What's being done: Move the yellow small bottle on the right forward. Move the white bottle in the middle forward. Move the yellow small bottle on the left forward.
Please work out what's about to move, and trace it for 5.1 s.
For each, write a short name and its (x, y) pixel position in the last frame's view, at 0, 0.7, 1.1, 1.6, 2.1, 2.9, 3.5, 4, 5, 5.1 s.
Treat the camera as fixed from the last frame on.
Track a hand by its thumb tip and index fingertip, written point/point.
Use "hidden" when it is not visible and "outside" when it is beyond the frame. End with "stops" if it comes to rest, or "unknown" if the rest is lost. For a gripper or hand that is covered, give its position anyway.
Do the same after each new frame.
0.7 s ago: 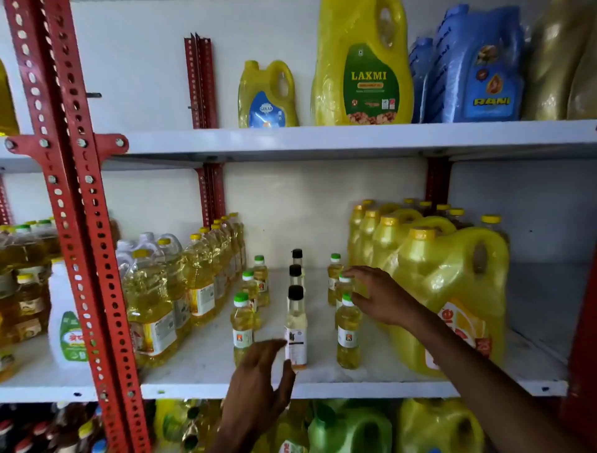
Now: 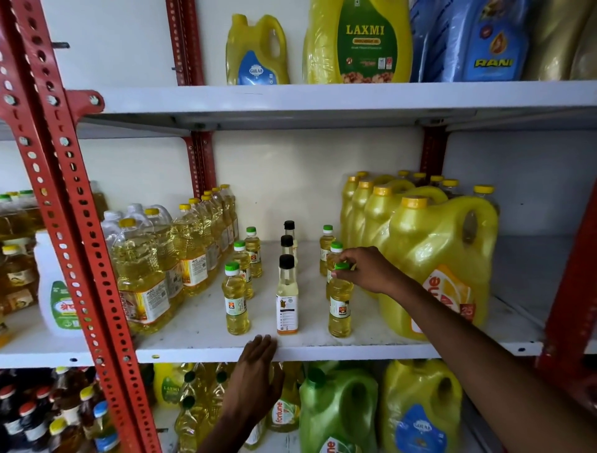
white-labelled bottle with black cap: (287, 297) (287, 297) (287, 297) (287, 297) (287, 299) (286, 303) (285, 307) stops
left hand: (285, 368)/(276, 335) (282, 369)/(275, 335) (283, 368)/(275, 334) (261, 372)/(259, 339) (259, 372)/(258, 339) (256, 375)/(257, 342) (258, 374)/(258, 341) (210, 370)/(201, 334) (194, 374)/(193, 334) (194, 374)/(192, 334)
right hand: (333, 276)/(336, 263) (337, 283)/(336, 270) (336, 284)/(335, 267) (292, 272)/(278, 254) (275, 269)/(280, 260) (275, 280)/(278, 268) (274, 283)/(276, 269) (248, 268)/(249, 243) (214, 284)/(218, 269) (212, 286)/(217, 272)

